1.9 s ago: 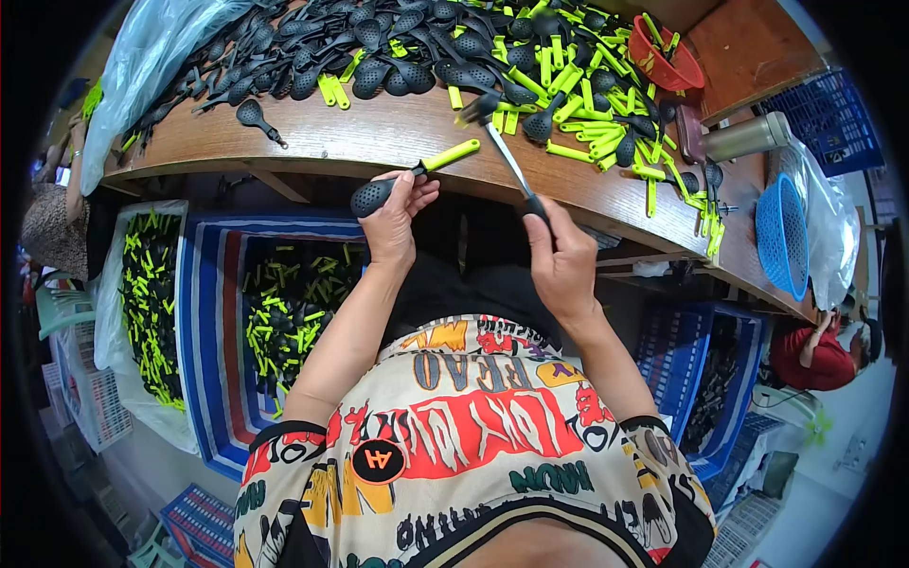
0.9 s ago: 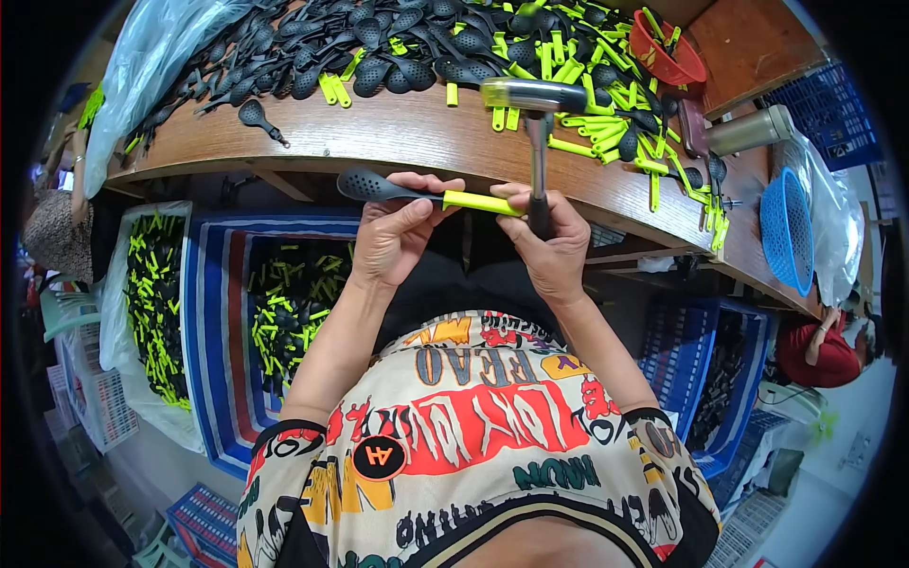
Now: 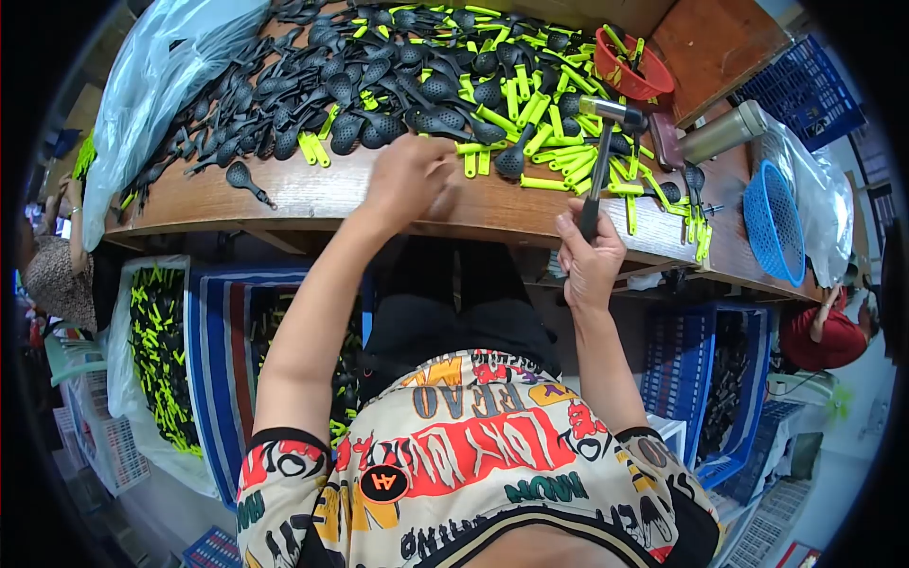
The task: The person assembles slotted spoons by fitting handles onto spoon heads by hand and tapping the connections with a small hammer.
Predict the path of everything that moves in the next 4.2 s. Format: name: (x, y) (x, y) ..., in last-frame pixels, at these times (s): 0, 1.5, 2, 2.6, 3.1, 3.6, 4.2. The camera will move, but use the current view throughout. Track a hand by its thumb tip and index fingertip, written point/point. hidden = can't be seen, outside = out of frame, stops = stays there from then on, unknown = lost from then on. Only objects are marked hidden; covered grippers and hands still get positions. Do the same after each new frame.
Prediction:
small hammer with black grip: (601, 168) (538, 201) (471, 228) (474, 243) (473, 233) (470, 211) (460, 217)
left hand: (448, 166)/(450, 146) (401, 240)/(397, 232) (393, 244)/(388, 230) (390, 235)/(361, 225) (357, 221)/(367, 225) (362, 217)/(368, 220) (364, 219)/(369, 228)
right hand: (563, 219)/(571, 203) (533, 250)/(535, 238) (495, 260)/(496, 256) (495, 276)/(496, 268) (497, 270)/(499, 260) (491, 257)/(494, 238) (487, 252)/(492, 233)

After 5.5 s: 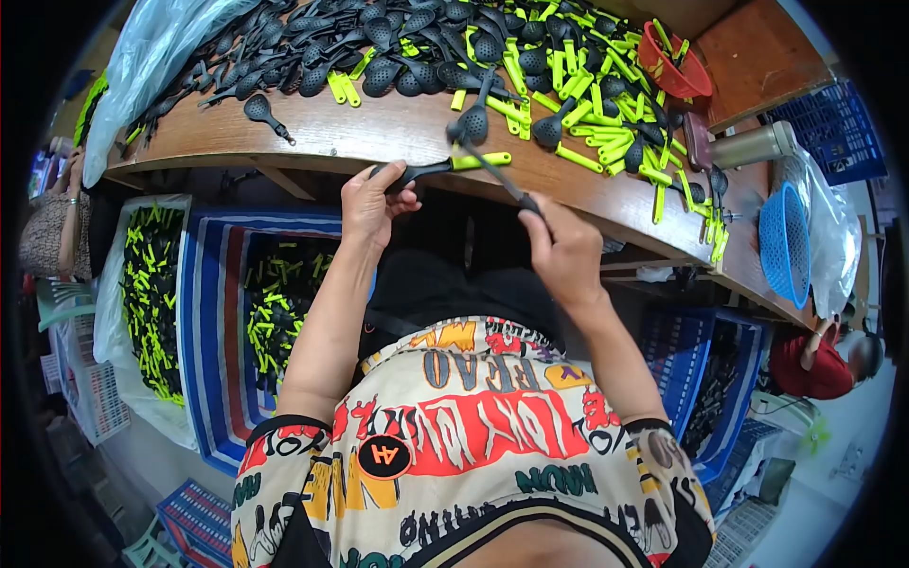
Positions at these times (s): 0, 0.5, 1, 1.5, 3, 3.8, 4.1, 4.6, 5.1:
small hammer with black grip: (500, 176) (532, 146) (541, 152) (558, 150) (505, 200) (522, 195) (532, 192) (508, 191) (524, 187)
black slotted spoon with green handle: (445, 166) (447, 186) (446, 186) (449, 178) (444, 182) (445, 173) (447, 172) (445, 173) (439, 175)
left hand: (401, 161)/(403, 167) (399, 167)/(409, 169) (430, 178)/(438, 173) (444, 173)/(449, 166) (421, 186)/(427, 188) (427, 177)/(433, 182) (429, 177)/(435, 183) (426, 175)/(433, 181) (418, 181)/(424, 186)
right hand: (526, 216)/(535, 199) (512, 196)/(511, 199) (508, 205)/(506, 207) (513, 204)/(517, 196) (532, 248)/(539, 219) (536, 245)/(544, 217) (546, 243)/(557, 213) (537, 236)/(543, 209) (547, 232)/(553, 209)

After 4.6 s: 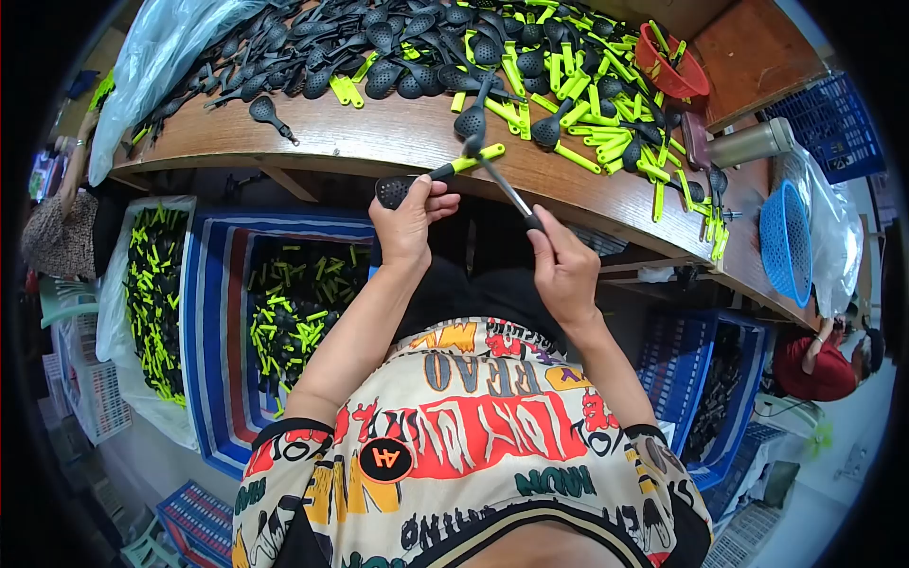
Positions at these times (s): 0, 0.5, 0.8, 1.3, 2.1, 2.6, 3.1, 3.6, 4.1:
small hammer with black grip: (506, 187) (521, 184) (569, 157) (573, 161) (524, 184) (491, 196) (510, 177) (513, 181) (497, 189)
black slotted spoon with green handle: (445, 170) (439, 173) (456, 179) (466, 197) (441, 174) (445, 171) stops
left hand: (426, 173)/(432, 179) (418, 179)/(423, 184) (429, 189)/(430, 181) (458, 189)/(467, 182) (440, 174)/(443, 171) (418, 173)/(426, 177) (426, 171)/(432, 176) stops
right hand: (535, 231)/(541, 205) (545, 228)/(551, 205) (568, 199)/(550, 196) (538, 207)/(541, 204) (531, 230)/(531, 221) (517, 239)/(523, 211) (532, 228)/(541, 194) (536, 232)/(546, 198) (529, 235)/(534, 204)

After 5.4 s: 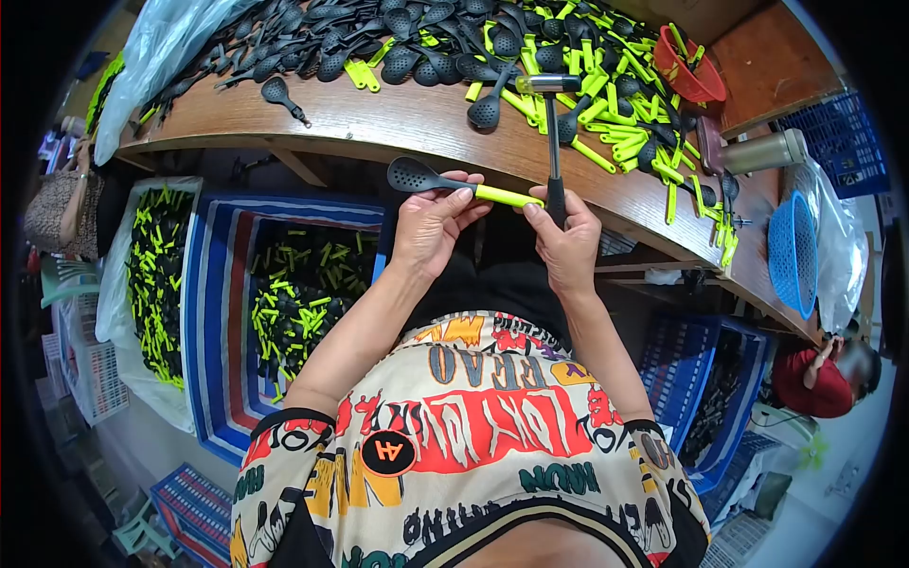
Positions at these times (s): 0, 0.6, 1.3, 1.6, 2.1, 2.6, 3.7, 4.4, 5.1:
small hammer with black grip: (554, 153) (538, 169) (520, 187) (509, 184) (532, 175) (518, 186) (549, 193) (650, 184) (658, 140)
black slotted spoon with green handle: (467, 189) (466, 192) (458, 164) (462, 162) (462, 161) (463, 160) hidden hidden hidden
black slotted spoon with green handle: (584, 104) (584, 104) (584, 104) (584, 104) (584, 104) (584, 104) (584, 104) (579, 102) (535, 144)
left hand: (464, 190)/(466, 175) (465, 187)/(467, 182) (456, 161)/(459, 164) (459, 158)/(460, 161) (460, 156)/(461, 160) (460, 158)/(462, 159) (314, 243)/(297, 238) (542, 113)/(555, 107) (511, 129)/(509, 109)

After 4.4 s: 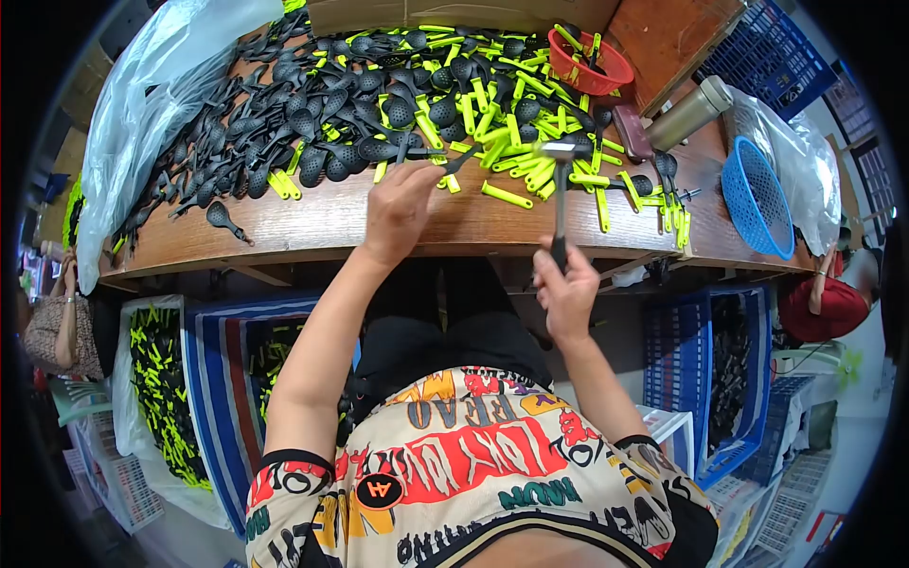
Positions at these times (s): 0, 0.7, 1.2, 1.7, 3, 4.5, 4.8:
small hammer with black grip: (560, 207) (543, 166) (513, 186) (490, 201) (442, 262) (437, 249) (433, 254)
black slotted spoon with green handle: (473, 151) (441, 208) (426, 231) (411, 240) (383, 250) (394, 236) (395, 235)
left hand: (432, 182)/(439, 172) (401, 212)/(398, 190) (432, 237)/(430, 222) (414, 246)/(411, 230) (365, 253)/(368, 255) (382, 242)/(390, 251) (383, 240)/(390, 251)
right hand: (539, 254)/(541, 244) (515, 202)/(511, 207) (483, 241)/(481, 233) (468, 256)/(468, 249) (468, 297)/(469, 274) (472, 291)/(472, 262) (473, 291)/(471, 262)

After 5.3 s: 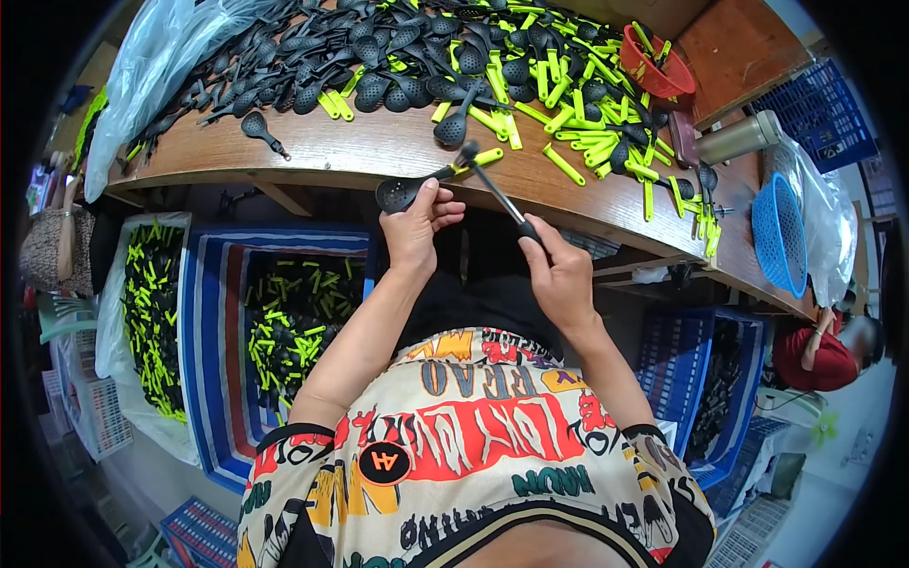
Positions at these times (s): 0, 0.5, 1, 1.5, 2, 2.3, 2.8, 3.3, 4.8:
small hammer with black grip: (501, 196) (501, 204) (515, 204) (499, 197) (499, 200) (518, 183) (525, 189) (503, 199) (518, 182)
left hand: (433, 181)/(440, 187) (427, 186)/(427, 176) (423, 189)/(423, 173) (435, 210)/(445, 188) (438, 194)/(442, 204) (443, 187)/(445, 201) (444, 186)/(445, 200) (444, 182)/(445, 199) (437, 186)/(431, 204)
right hand: (525, 242)/(530, 219) (524, 249)/(528, 229) (533, 248)/(538, 226) (520, 239)/(524, 219) (520, 244)/(524, 224) (534, 237)/(540, 209) (540, 236)/(549, 208) (533, 241)/(539, 214) (539, 228)/(548, 203)

